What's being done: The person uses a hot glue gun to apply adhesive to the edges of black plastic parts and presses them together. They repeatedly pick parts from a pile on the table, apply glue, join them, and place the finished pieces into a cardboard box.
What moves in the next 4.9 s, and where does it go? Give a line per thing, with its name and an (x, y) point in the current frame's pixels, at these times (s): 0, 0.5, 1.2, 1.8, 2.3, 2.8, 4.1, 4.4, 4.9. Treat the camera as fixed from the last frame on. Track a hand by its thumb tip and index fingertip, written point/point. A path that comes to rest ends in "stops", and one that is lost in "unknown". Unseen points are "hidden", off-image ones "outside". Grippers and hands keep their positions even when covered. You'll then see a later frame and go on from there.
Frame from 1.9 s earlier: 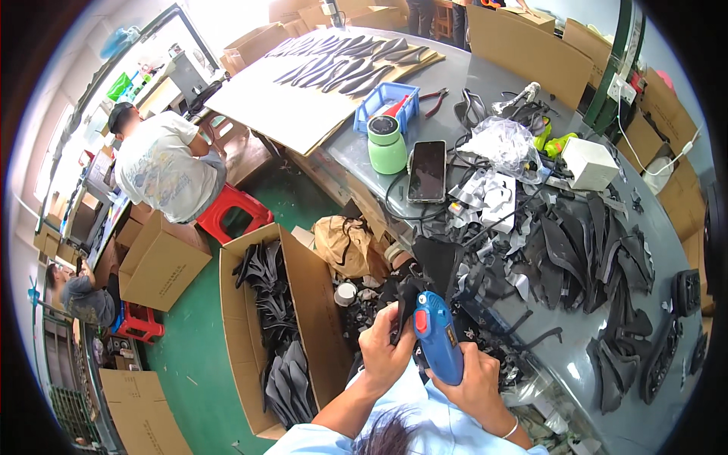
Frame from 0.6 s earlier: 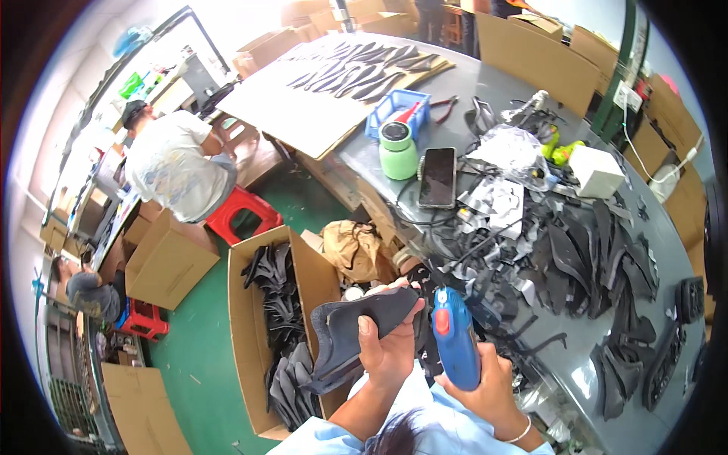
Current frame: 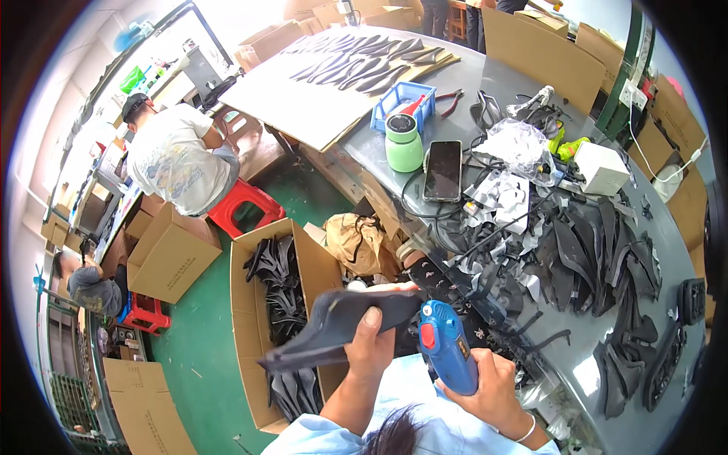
blue handheld electric tool: (448, 347) (448, 349) (443, 348) (440, 347) (429, 353) (438, 346) (436, 350) (440, 347) (434, 360)
black forked plastic part: (336, 325) (327, 309) (327, 325) (317, 274) (359, 290) (372, 308) (339, 343) (328, 331) (308, 306)
left hand: (371, 313)/(392, 285) (369, 303)/(381, 281) (386, 304)/(382, 289) (395, 318)/(400, 295) (419, 324)/(423, 304) (427, 341)/(430, 326) (380, 320)/(378, 296) (383, 322)/(391, 301) (373, 331)/(385, 316)
right hand: (439, 386)/(469, 356) (449, 386)/(470, 359) (442, 385)/(463, 358) (446, 383)/(462, 357) (426, 394)/(450, 365) (436, 387)/(458, 352) (443, 384)/(458, 361) (448, 383)/(463, 357) (449, 390)/(459, 367)

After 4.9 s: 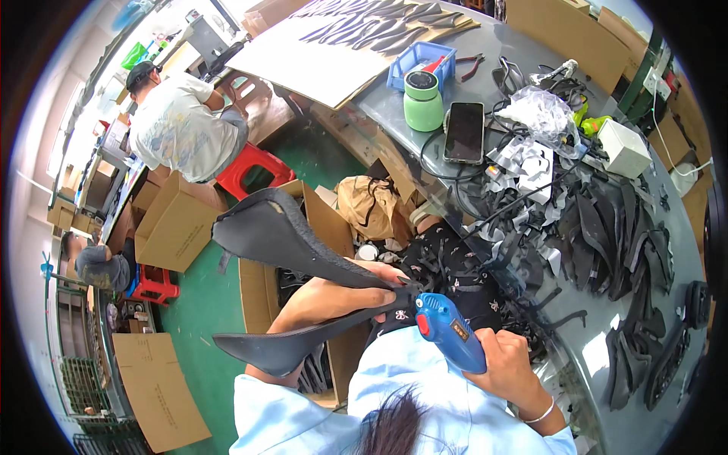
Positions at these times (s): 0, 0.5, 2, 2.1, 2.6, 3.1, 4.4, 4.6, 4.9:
blue handheld electric tool: (450, 332) (439, 334) (442, 315) (442, 315) (436, 325) (483, 271) (458, 312) (459, 312) (448, 316)
black forked plastic part: (318, 271) (330, 271) (366, 285) (365, 282) (387, 290) (428, 346) (341, 279) (345, 262) (332, 258)
left hand: (389, 299)/(402, 282) (405, 302)/(423, 280) (384, 278)/(372, 248) (384, 278)/(378, 250) (405, 301)/(417, 280) (441, 333)/(457, 311) (375, 296)/(384, 264) (359, 279)/(375, 249) (376, 284)/(386, 259)
right hand: (464, 365)/(476, 342) (453, 367)/(465, 342) (447, 355)/(468, 329) (449, 356)/(469, 330) (447, 362)/(462, 337) (464, 327)/(491, 291) (452, 352)/(477, 324) (458, 349)/(479, 324) (454, 350)/(471, 330)

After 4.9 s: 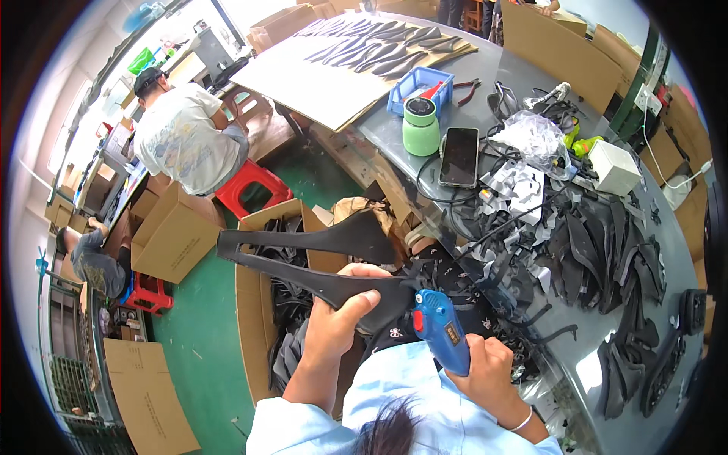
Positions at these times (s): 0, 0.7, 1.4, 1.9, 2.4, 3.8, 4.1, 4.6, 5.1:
blue handheld electric tool: (441, 331) (460, 324) (478, 337) (517, 334) (486, 317) (464, 320) (514, 266) (517, 265) (454, 330)
black forked plastic part: (333, 273) (284, 350) hidden hidden hidden hidden hidden hidden hidden
black forked plastic part: (581, 245) (581, 245) (581, 245) (595, 222) (476, 250) (431, 297) (454, 329) (423, 332) (354, 309)
left hand: (374, 298)/(384, 275) (284, 343)/(290, 343) (525, 262)/(527, 268) (583, 222)/(580, 220) (439, 256)/(465, 244) (420, 332)/(427, 284) (428, 323)/(441, 305) (436, 326)/(465, 304) (351, 306)/(384, 259)
right hand: (447, 363)/(463, 343) (451, 360)/(473, 336) (460, 368)/(491, 342) (487, 359)/(521, 345) (470, 352)/(500, 333) (457, 358)/(488, 331) (481, 317)/(512, 293) (476, 321)/(507, 291) (440, 371)/(473, 341)

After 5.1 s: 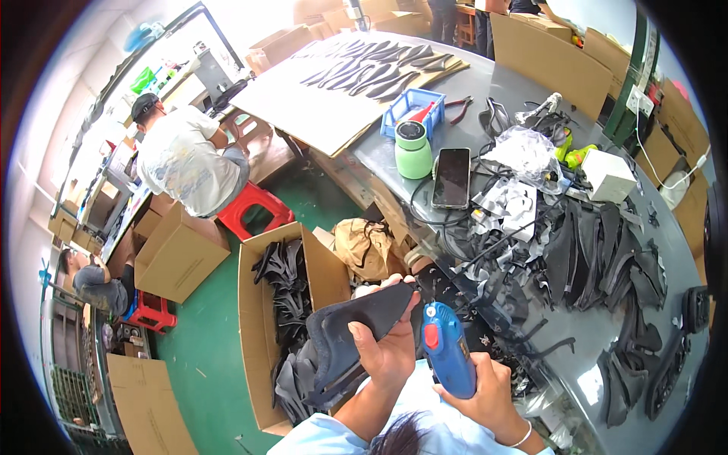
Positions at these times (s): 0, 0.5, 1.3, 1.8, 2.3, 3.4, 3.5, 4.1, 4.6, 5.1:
blue handheld electric tool: (448, 349) (447, 350) (447, 350) (445, 349) (436, 356) (423, 367) (432, 357) (443, 351) (446, 358) (433, 365)
black forked plastic part: (347, 332) (337, 330) (328, 320) (318, 298) (354, 264) (363, 304) (365, 313) (346, 339) (322, 310) (321, 303)
left hand: (344, 329)/(375, 284) (359, 314)/(391, 288) (387, 304)/(382, 282) (403, 313)/(403, 290) (406, 321)/(417, 301) (367, 297)/(378, 267) (373, 289)/(371, 272) (395, 313)/(393, 292) (386, 324)/(395, 309) (394, 336)/(404, 323)
right hand: (434, 389)/(466, 360) (443, 389)/(470, 362) (443, 388)/(468, 362) (443, 387)/(467, 362) (440, 390)/(459, 366) (428, 403)/(444, 371) (430, 400)/(452, 367) (439, 392)/(465, 362) (452, 389)/(468, 362) (441, 397)/(459, 375)

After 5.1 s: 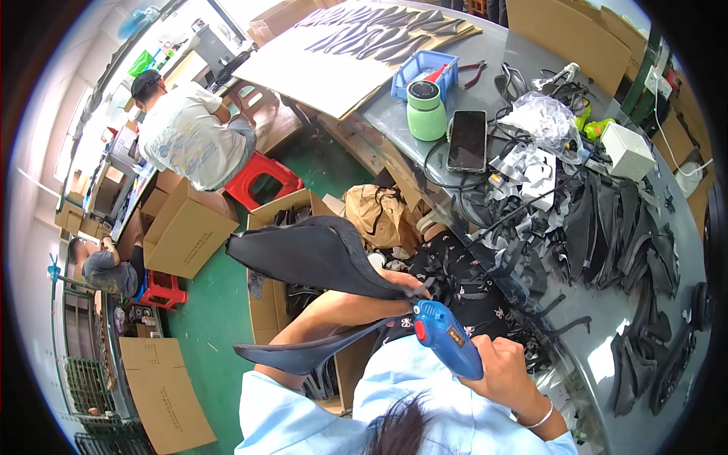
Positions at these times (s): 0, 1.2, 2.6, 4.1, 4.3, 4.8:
blue handheld electric tool: (447, 339) (446, 322) (466, 305) (466, 315) (462, 322) (447, 327)
black forked plastic part: (330, 271) (371, 281) (403, 337) (351, 270) (338, 269) (340, 265)
left hand: (407, 307)/(418, 293) (380, 275)/(361, 249) (427, 344)/(452, 314) (376, 288)/(385, 264) (368, 282)/(380, 258) (379, 286)/(379, 270)
right hand: (455, 373)/(474, 350) (440, 364)/(466, 334) (456, 348)/(480, 320) (464, 354)/(486, 329) (466, 356)/(483, 333) (453, 355)/(472, 335)

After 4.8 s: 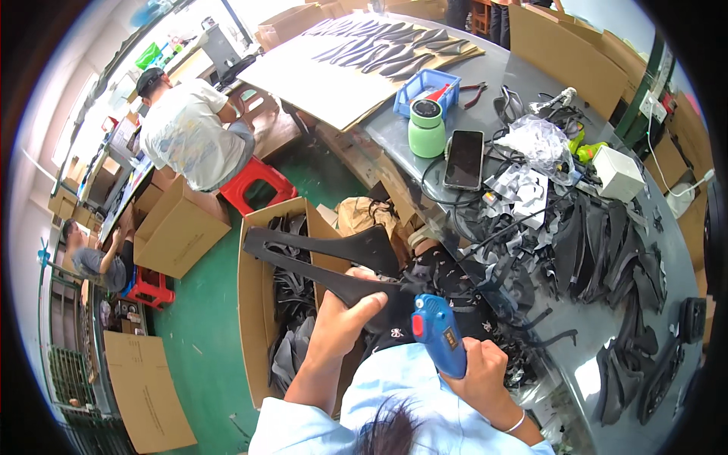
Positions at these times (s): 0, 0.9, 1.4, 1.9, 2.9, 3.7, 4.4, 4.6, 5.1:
blue handheld electric tool: (439, 336) (460, 321) (507, 332) (564, 314) (544, 318) (444, 339) (462, 328) (503, 283) (521, 275)
black forked plastic part: (341, 271) (303, 353) hidden hidden hidden hidden hidden hidden hidden
black forked plastic part: (571, 245) (571, 245) (582, 248) (557, 266) (503, 342) (417, 261) (427, 303) (462, 331) (453, 330)
left hand: (377, 293)/(376, 278) (381, 279)/(387, 281) (564, 247)/(556, 230) (511, 275)/(514, 266) (463, 311)/(472, 281) (396, 289)/(392, 272) (428, 316)/(427, 291) (449, 328)/(454, 307) (466, 344)/(473, 333)
right hand: (444, 363)/(462, 344) (454, 355)/(477, 333) (482, 357)/(513, 345) (525, 331)/(548, 326) (524, 365)/(541, 334) (441, 374)/(462, 348) (456, 362)/(484, 335) (469, 333)/(501, 303) (482, 322)/(510, 297)

